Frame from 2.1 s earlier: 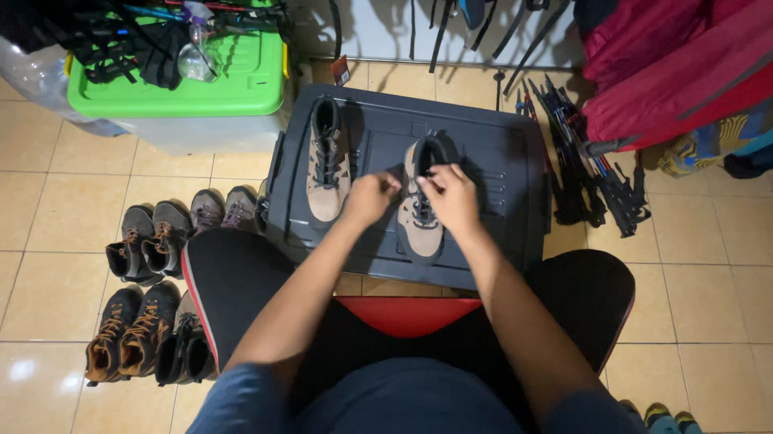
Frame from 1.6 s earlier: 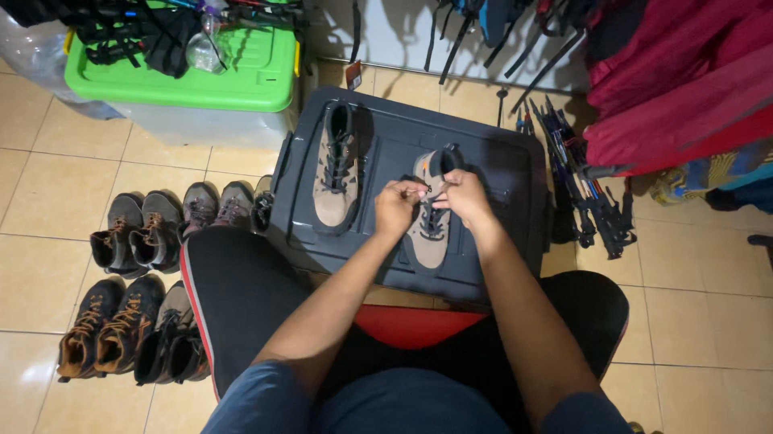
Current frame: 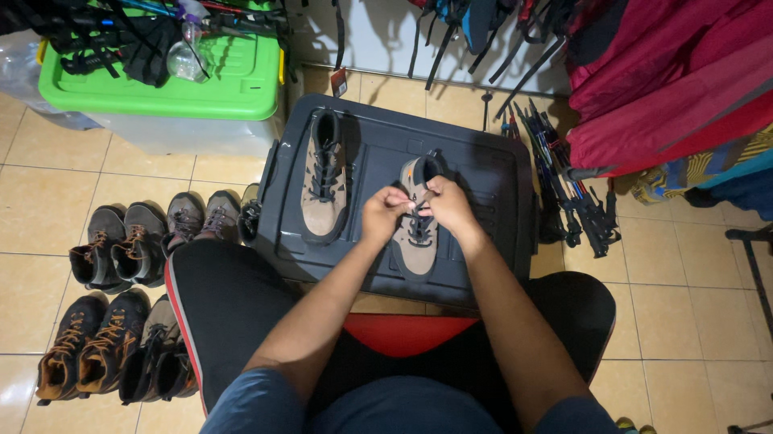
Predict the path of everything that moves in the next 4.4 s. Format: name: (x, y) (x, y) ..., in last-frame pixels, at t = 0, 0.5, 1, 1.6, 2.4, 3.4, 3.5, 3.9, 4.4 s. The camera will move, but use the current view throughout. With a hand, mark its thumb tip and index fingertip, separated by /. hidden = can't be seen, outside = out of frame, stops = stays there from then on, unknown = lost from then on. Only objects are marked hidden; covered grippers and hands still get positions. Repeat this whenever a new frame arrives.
left hand: (415, 203)/(406, 195) (407, 204)/(407, 200) (410, 203)/(403, 196) (376, 157)/(382, 157) (394, 186)/(392, 183) (409, 205)/(411, 185) (404, 205)/(407, 187) (408, 186)/(408, 190) (412, 213)/(405, 213)
right hand: (422, 193)/(420, 188) (422, 195)/(420, 189) (420, 194)/(420, 189) (421, 193)/(423, 189) (430, 193)/(427, 187) (442, 197)/(451, 180) (447, 202)/(448, 186) (452, 190)/(448, 189) (450, 207)/(450, 205)

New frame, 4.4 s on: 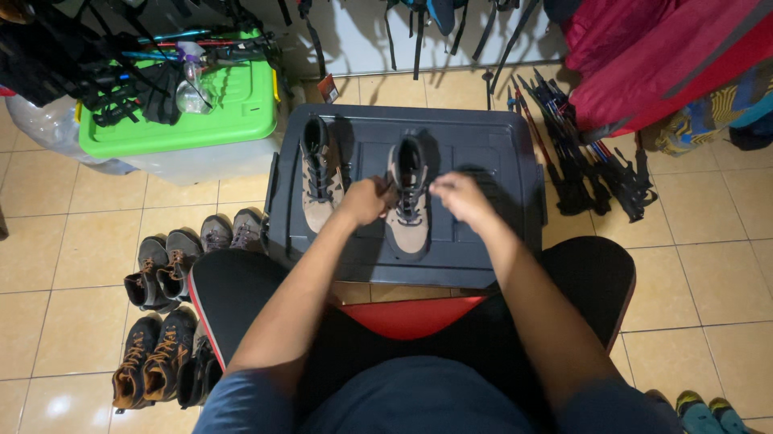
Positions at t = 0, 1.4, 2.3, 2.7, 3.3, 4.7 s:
left hand: (395, 198)/(391, 199) (409, 239)/(395, 193) (419, 242)/(397, 200) (420, 242)/(397, 201) stops
right hand: (436, 187)/(437, 185) (461, 196)/(480, 167) (407, 215)/(410, 212) (407, 209)/(410, 212) (411, 205)/(410, 198) (418, 210)/(420, 205)

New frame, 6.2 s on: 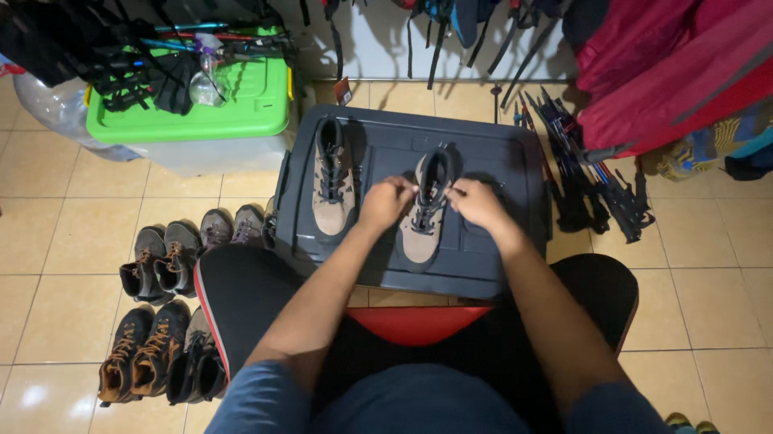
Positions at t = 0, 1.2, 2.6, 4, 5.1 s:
left hand: (417, 187)/(409, 184) (436, 251)/(431, 264) (440, 230)/(444, 245) (441, 200)/(438, 207) (440, 184)/(438, 184)
right hand: (448, 191)/(447, 193) (450, 202)/(442, 211) (449, 222)/(436, 226) (462, 197)/(454, 193) (447, 172)/(436, 168)

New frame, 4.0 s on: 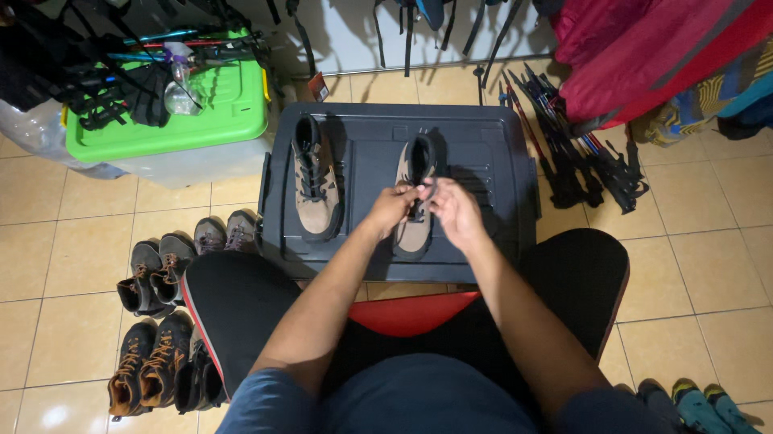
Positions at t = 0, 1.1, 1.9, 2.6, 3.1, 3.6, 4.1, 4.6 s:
left hand: (421, 190)/(419, 196) (418, 174)/(416, 174) (424, 168)/(425, 178) (418, 175)/(419, 191) (414, 157)/(409, 154) (423, 137)/(426, 121) (414, 143)/(415, 137) (420, 181)/(413, 171)
right hand: (439, 184)/(431, 181) (421, 161)/(410, 158) (423, 147)/(413, 145) (421, 144)/(421, 142) (430, 162)/(416, 139) (417, 165)/(424, 158) (411, 181)/(422, 171) (430, 186)/(428, 163)

